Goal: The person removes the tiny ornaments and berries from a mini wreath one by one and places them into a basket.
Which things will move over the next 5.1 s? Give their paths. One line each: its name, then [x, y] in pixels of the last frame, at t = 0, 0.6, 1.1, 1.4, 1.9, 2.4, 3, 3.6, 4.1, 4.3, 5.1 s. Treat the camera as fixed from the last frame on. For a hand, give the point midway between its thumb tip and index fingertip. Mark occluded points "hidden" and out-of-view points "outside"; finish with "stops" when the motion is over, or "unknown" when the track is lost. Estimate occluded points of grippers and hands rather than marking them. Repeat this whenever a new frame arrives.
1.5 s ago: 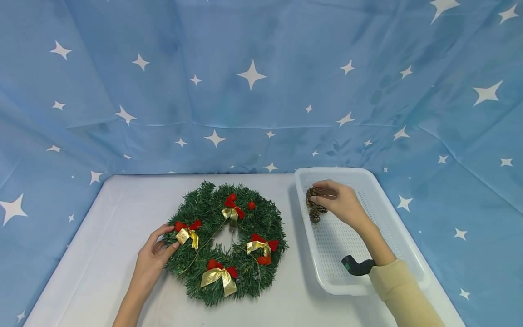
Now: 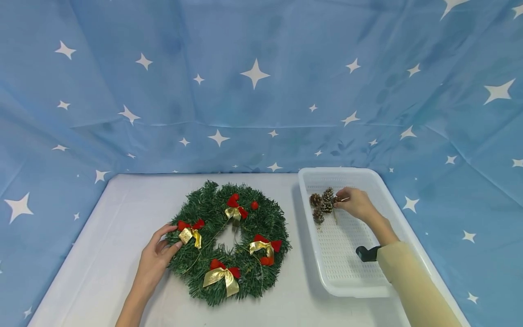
right hand: [339, 200] [338, 201] [340, 201] [341, 201] [342, 196] [338, 195] [326, 196] [315, 194] [304, 191] [300, 191] [281, 193]

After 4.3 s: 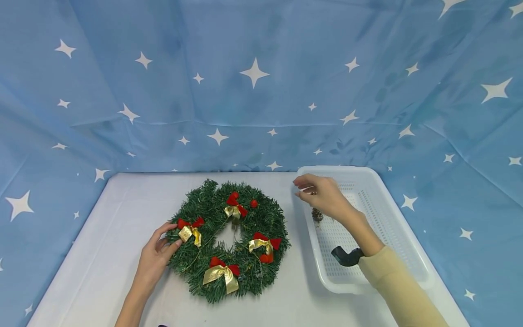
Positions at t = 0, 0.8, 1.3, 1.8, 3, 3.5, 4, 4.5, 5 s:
small red berry: [254, 203] [254, 203] [254, 203] [254, 203] [253, 203] [257, 202] [263, 200] [276, 198] [286, 196]
right hand: [299, 189] [280, 192] [268, 195] [261, 201] [254, 205] [259, 204] [266, 202] [280, 199] [290, 197]

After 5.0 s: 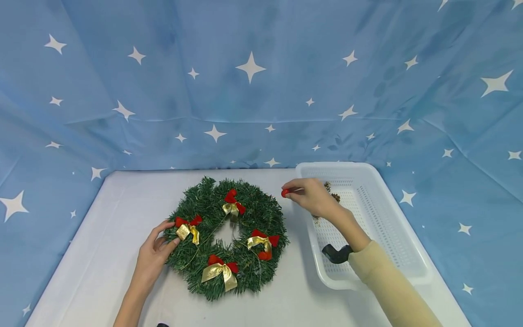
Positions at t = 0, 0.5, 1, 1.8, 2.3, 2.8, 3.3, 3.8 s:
small red berry: [284, 193] [296, 194] [310, 195] [330, 198] [335, 201] [337, 206] [335, 211] [335, 212]
right hand: [289, 194] [300, 194] [314, 196] [334, 199] [341, 201] [341, 206] [339, 211] [340, 211]

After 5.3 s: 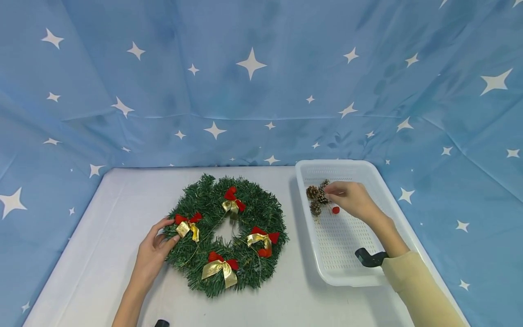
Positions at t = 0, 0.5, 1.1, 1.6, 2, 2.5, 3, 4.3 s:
right hand: [330, 193] [323, 193] [315, 190] [308, 188] [301, 187] [291, 186] [281, 186] [263, 185]

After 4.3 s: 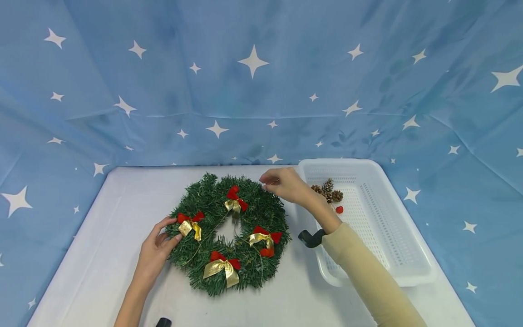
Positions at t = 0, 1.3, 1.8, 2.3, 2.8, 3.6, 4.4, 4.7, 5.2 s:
small red berry: [235, 189] [235, 189] [235, 189] [234, 191] [234, 190] [234, 190] [241, 187] [247, 187] [259, 187]
right hand: [265, 185] [241, 186] [236, 187] [237, 189] [237, 189] [238, 189] [244, 187] [251, 187] [263, 187]

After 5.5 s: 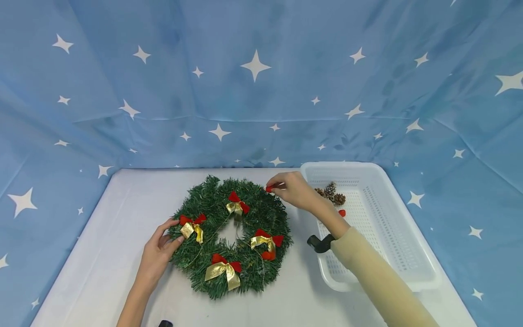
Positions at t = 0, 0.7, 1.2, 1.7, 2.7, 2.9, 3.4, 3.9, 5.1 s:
small red berry: [268, 189] [285, 187] [299, 187] [318, 191] [342, 198] [345, 200] [350, 205] [351, 210] [350, 210]
right hand: [273, 189] [291, 187] [304, 187] [324, 190] [348, 197] [350, 200] [356, 204] [356, 209] [353, 206]

